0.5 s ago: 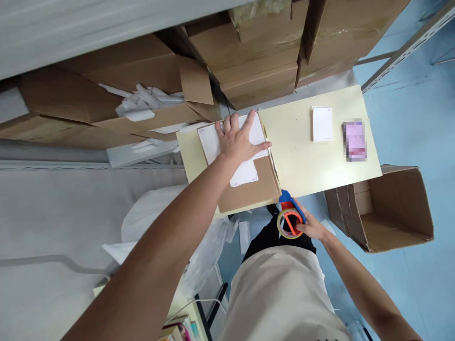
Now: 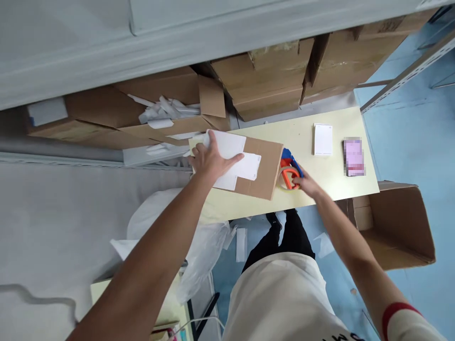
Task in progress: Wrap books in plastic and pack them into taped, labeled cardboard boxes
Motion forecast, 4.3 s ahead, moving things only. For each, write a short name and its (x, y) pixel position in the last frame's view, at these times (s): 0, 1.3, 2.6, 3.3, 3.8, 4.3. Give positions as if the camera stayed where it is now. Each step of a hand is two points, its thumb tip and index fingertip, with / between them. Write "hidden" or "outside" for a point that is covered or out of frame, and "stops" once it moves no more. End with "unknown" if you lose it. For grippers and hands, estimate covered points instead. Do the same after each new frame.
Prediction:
small labeled cardboard box: (238, 164) (231, 160) (231, 160) (231, 160) (246, 179) (256, 172)
blue and orange tape dispenser: (290, 170) hidden outside outside stops
left hand: (242, 154)/(209, 130) (231, 231)/(232, 214) outside (166, 177)/(168, 173) (198, 185)/(202, 177) (219, 171)/(219, 168)

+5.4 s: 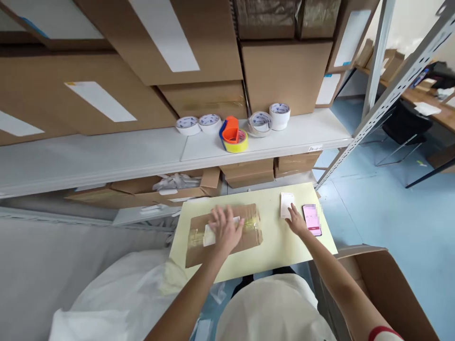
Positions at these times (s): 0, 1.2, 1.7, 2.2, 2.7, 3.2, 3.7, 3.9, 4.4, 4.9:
white adhesive label: (287, 205) (287, 207) (280, 200) (266, 202) (266, 203) (267, 195) (273, 215) (273, 213) (242, 231) (202, 268)
right hand: (286, 218)/(284, 205) (292, 223)/(284, 220) (285, 211)/(283, 210) (283, 210)/(283, 214) (285, 210)/(284, 215) (291, 213)/(288, 214) (282, 208)/(285, 194) (280, 209)/(289, 195) (228, 262)/(219, 257) (191, 301)/(185, 294)

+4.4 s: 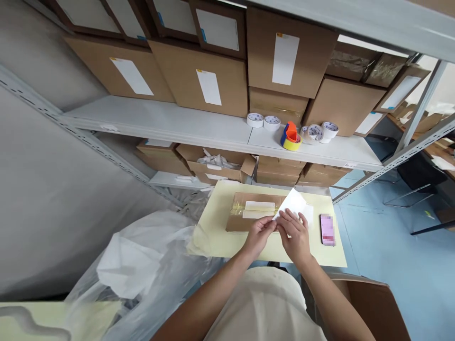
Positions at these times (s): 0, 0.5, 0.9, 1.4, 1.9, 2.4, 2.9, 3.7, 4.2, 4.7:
white adhesive label: (291, 206) (263, 221) (244, 222) (246, 221) (263, 226) (255, 234) (251, 204) (213, 205) (230, 209) (253, 224)
white label backing paper: hidden hidden hidden hidden hidden (224, 238) (178, 219) hidden hidden hidden
left hand: (278, 221)/(279, 221) (247, 236)/(249, 240) (242, 241)/(243, 250) (249, 244)/(249, 253) (266, 242)/(262, 251) (209, 233)/(203, 238) (166, 222)/(164, 223) (211, 226)/(214, 221) (210, 204)/(211, 209) (239, 218)/(231, 213)
right hand: (280, 224)/(273, 219) (256, 241)/(250, 236) (245, 248)/(242, 244) (247, 250)/(250, 248) (267, 240)/(267, 246) (264, 225)/(269, 232) (246, 208)/(250, 214) (214, 211)/(218, 217) (242, 218)/(248, 210) (267, 222)/(265, 223)

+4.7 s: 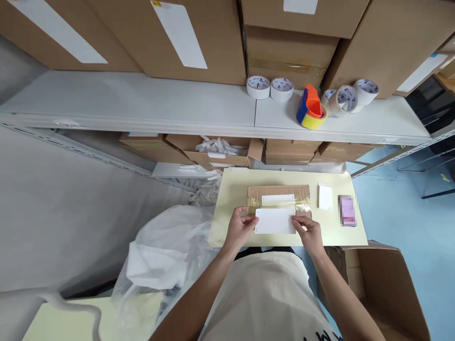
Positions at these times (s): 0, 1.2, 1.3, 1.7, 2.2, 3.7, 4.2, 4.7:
small labeled cardboard box: (278, 202) (278, 202) (278, 202) (278, 202) (278, 202) (279, 217) (352, 248) outside
white adhesive label: (275, 221) (278, 203) (277, 203) (278, 204) (277, 204) (280, 212) (335, 245) (417, 320)
left hand: (260, 217)/(249, 209) (263, 200)/(254, 197) (262, 199)/(252, 195) (281, 220)/(278, 197) (268, 232)/(270, 211) (264, 207)/(256, 203) (322, 214)/(309, 204) (432, 298)/(413, 283)
right hand: (292, 220)/(289, 218) (293, 199)/(290, 204) (293, 198)/(291, 205) (284, 222)/(280, 198) (292, 228)/(287, 211) (300, 215)/(308, 210) (389, 261)/(371, 245) outside

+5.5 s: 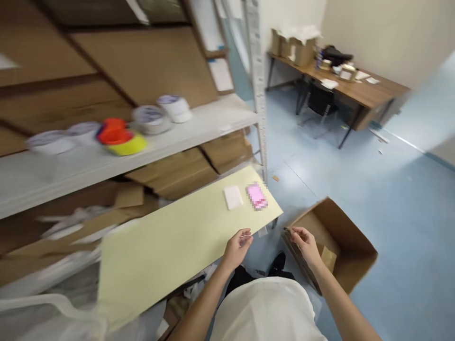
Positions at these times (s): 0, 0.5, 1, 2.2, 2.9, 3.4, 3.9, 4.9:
left hand: (254, 236)/(251, 232) outside/(112, 332) outside unknown
right hand: (293, 232)/(291, 230) (149, 300)/(164, 285) outside outside unknown

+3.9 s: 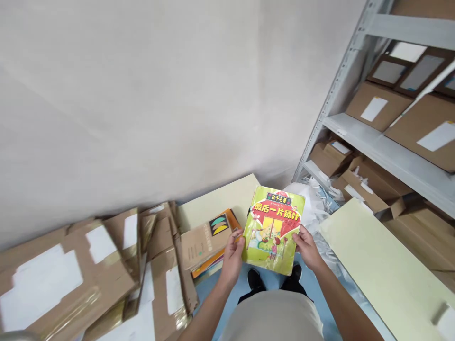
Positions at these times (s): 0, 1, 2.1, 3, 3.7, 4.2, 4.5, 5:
green children's book: (274, 229) (434, 260) outside outside outside outside outside (447, 260)
left hand: (243, 235)/(245, 230) (376, 253)/(369, 254) (391, 231)/(389, 239) (405, 245)/(389, 242) (402, 242)/(390, 242) (427, 256)/(416, 249) (426, 245)/(412, 246) (392, 243)/(380, 241)
right hand: (290, 232)/(287, 224) (441, 279)/(415, 271) outside outside outside outside outside (437, 286)/(424, 269)

